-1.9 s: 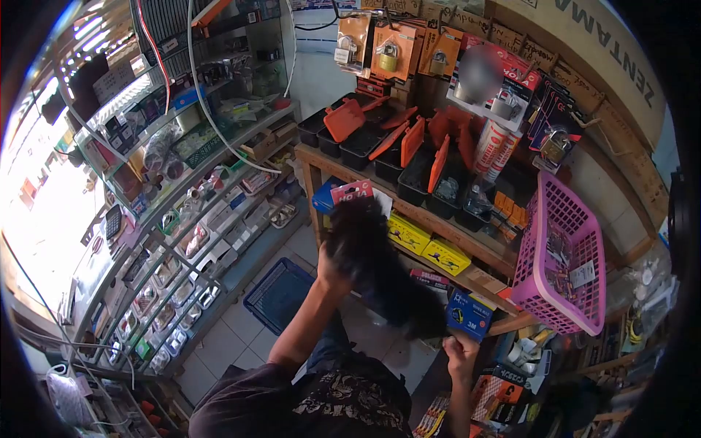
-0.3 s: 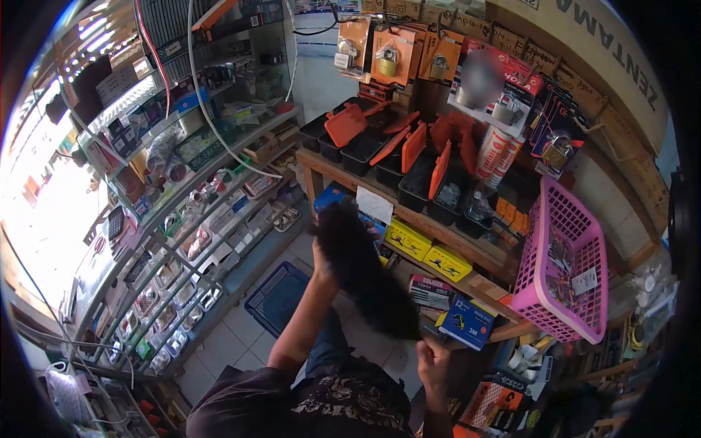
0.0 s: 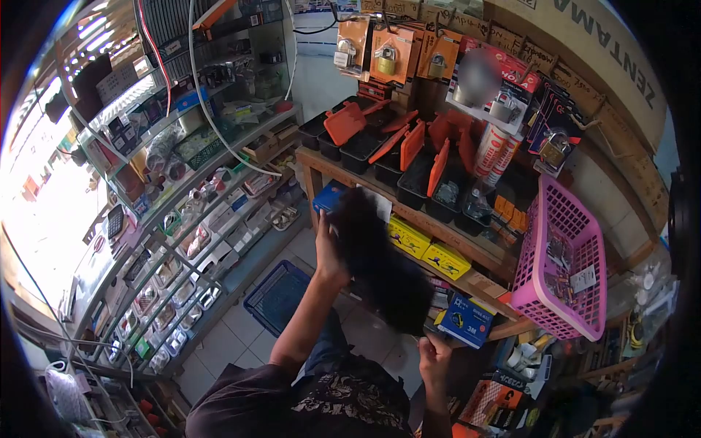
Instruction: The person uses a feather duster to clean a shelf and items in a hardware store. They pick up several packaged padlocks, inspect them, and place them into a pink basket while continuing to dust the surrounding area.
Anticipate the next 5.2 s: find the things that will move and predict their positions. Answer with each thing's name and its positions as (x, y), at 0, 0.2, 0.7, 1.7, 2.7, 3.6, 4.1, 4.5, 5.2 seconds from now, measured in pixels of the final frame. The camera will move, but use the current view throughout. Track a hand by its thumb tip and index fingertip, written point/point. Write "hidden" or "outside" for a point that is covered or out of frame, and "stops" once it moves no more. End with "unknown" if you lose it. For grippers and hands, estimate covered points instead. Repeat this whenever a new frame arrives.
dark feather duster: (381, 265) (394, 260) (395, 260) (585, 255) (567, 264) (567, 264) (567, 264) (571, 259) (571, 412)
red HONA padlock pack: hidden (344, 233) (353, 242) (324, 223) (415, 223) (511, 103) stops
left hand: (333, 211)/(358, 200) (326, 208)/(355, 200) (340, 207)/(373, 198) (296, 201)/(329, 201) (404, 195)/(408, 202) (508, 106)/(491, 87) (501, 117)/(486, 107) (496, 172)/(484, 156) (545, 233)/(544, 225)
right hand: (419, 338)/(421, 347) (427, 337)/(425, 346) (427, 340)/(429, 349) (582, 334)/(588, 332) (435, 257)/(445, 239) (532, 120)/(518, 139) (544, 225)/(543, 220) (594, 300)/(597, 295) outside

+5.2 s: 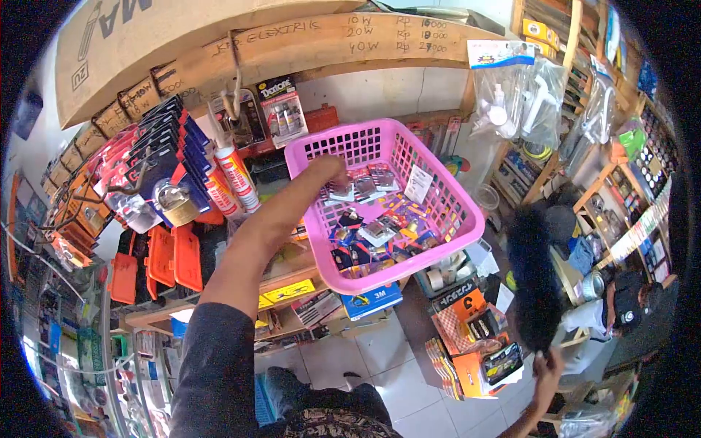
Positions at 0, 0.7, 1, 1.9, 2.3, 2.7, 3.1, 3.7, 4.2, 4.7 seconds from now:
dark feather duster: (535, 279) (522, 278) (539, 246) (244, 331) (242, 346) (243, 352) (240, 366) (252, 352) (268, 355) (290, 323)
red HONA long-shackle padlock pack: (341, 187) (371, 182) (297, 281) hidden hidden hidden hidden (192, 360) (191, 346) (219, 356)
left hand: (344, 183)/(339, 174) (371, 188)/(376, 168) (304, 294)/(303, 255) (187, 336)/(208, 318) (212, 343)/(227, 327) (198, 352)/(207, 334) (186, 356)/(192, 334) (172, 357)/(183, 330) (179, 352)/(192, 328) (204, 353)/(218, 339)
right hand: (542, 355)/(543, 353) (520, 358)/(525, 352) (542, 254)/(540, 246) (303, 368)/(325, 374) (292, 385)/(314, 389) (290, 389)/(310, 394) (293, 385)/(313, 390) (304, 388)/(324, 391) (321, 387)/(342, 389) (335, 369)/(353, 380)

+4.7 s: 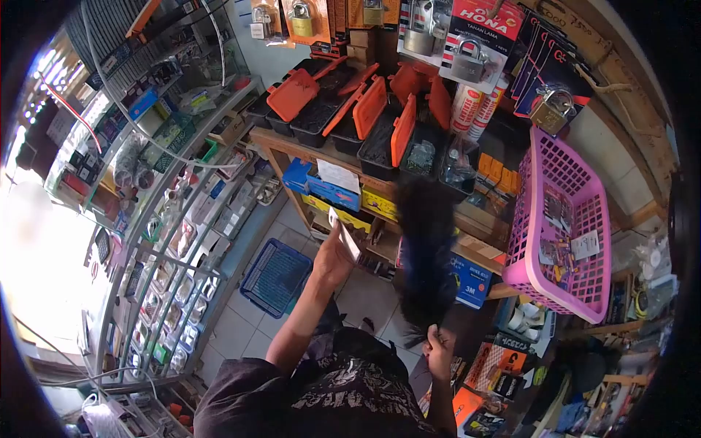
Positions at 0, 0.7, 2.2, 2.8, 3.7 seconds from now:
dark feather duster: (426, 257) (362, 276) (562, 236) (567, 240) (567, 240)
red HONA long-shackle padlock pack: (344, 234) hidden (355, 287) (398, 238) (405, 11)
left hand: (331, 219)/(355, 219) (318, 221)/(357, 213) (342, 262)/(373, 265) (359, 145)/(440, 162) (392, 32)/(397, 38)
right hand: (431, 325)/(433, 345) (405, 332)/(414, 346) (581, 271)/(589, 267) (393, 286)/(383, 252) (401, 49)/(393, 53)

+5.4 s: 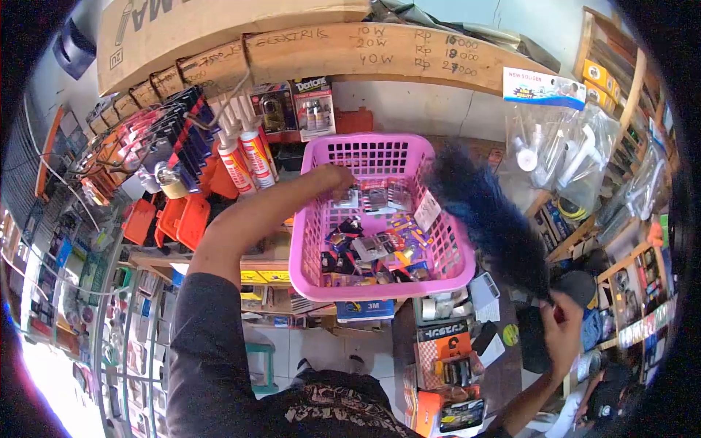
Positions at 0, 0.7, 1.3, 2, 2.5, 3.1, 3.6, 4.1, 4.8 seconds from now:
dark feather duster: (491, 222) (506, 273) (508, 323) (426, 251) (304, 265) (202, 334) (212, 342) (212, 365) (211, 347)
red HONA long-shackle padlock pack: (346, 197) (346, 197) (349, 197) (316, 310) (236, 352) (199, 353) (181, 353) (161, 334) (154, 348)
left hand: (344, 191)/(346, 185) (335, 212)/(339, 195) (340, 211)/(361, 166) (275, 336)/(275, 304) (192, 370)/(202, 322) (172, 345)/(201, 342) (158, 338)/(175, 325) (153, 341)/(163, 324) (139, 342)/(149, 325)
right hand: (545, 307)/(553, 295) (521, 355)/(531, 347) (489, 410)/(498, 404) (338, 361)/(358, 371) (235, 370)/(247, 368) (232, 372)/(250, 379) (235, 384)/(253, 392) (243, 397)/(260, 405) (236, 393)/(255, 404)

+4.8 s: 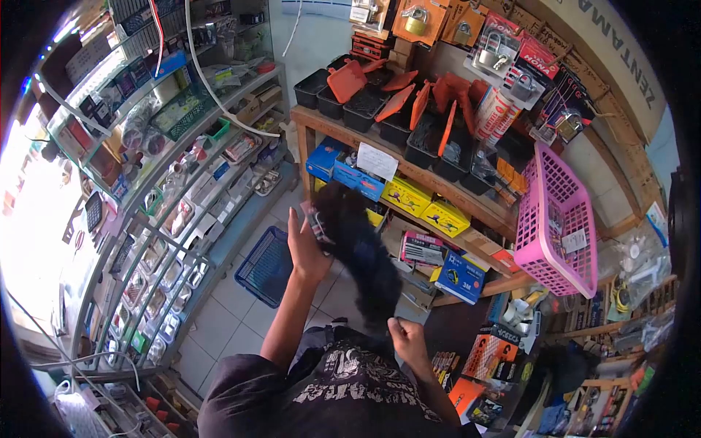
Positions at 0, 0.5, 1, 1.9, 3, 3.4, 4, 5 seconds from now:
dark feather duster: (359, 254) (358, 254) (361, 252) (390, 241) (350, 274) (566, 241) (563, 222) (583, 245)
red HONA long-shackle padlock pack: (317, 227) (322, 235) (328, 237) (338, 239) (346, 236) (346, 242) (391, 239) (514, 57)
left hand: (293, 209)/(328, 194) (303, 208)/(336, 195) (311, 211)/(338, 200) (328, 225)/(342, 220) (306, 222)/(335, 219) (320, 218)/(348, 220) (391, 218)/(396, 217) (510, 52)/(495, 29)
right hand: (392, 318)/(400, 336) (396, 316)/(406, 333) (395, 316)/(403, 334) (412, 309)/(413, 332) (403, 318)/(408, 336) (573, 316)/(567, 333) (569, 231)/(577, 232) (513, 73)/(501, 79)

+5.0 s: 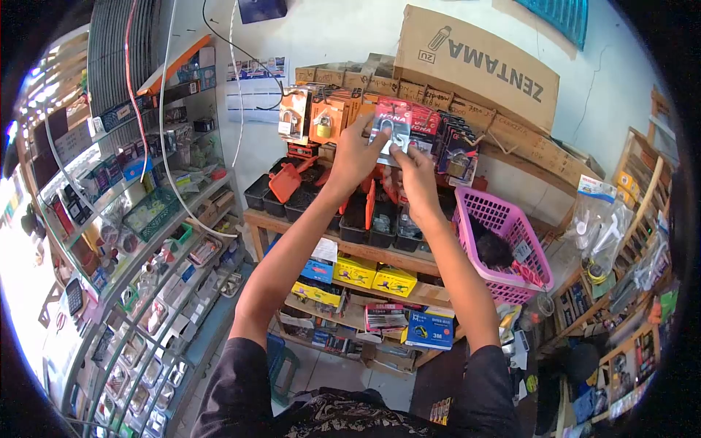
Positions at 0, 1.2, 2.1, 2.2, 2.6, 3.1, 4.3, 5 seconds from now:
dark feather duster: (493, 247) (493, 239) (572, 325) (569, 338) (555, 335) (555, 333) (502, 232) (318, 275)
red HONA long-shackle padlock pack: hidden hidden (496, 243) (496, 243) (495, 245) (502, 240) (434, 309) (322, 314)
left hand: (387, 131)/(378, 116) (392, 130)/(370, 119) (487, 244)/(479, 232) (485, 246)/(478, 233) (492, 254)/(488, 239) (493, 250)/(502, 227) (429, 322)/(424, 261) (305, 307)/(322, 306)
right hand: (391, 147)/(385, 155) (502, 243)/(510, 235) (579, 387)/(587, 378) (573, 397)/(579, 389) (559, 394)/(565, 387) (556, 390)/(560, 386) (433, 330)/(449, 311) (377, 333)/(386, 344)

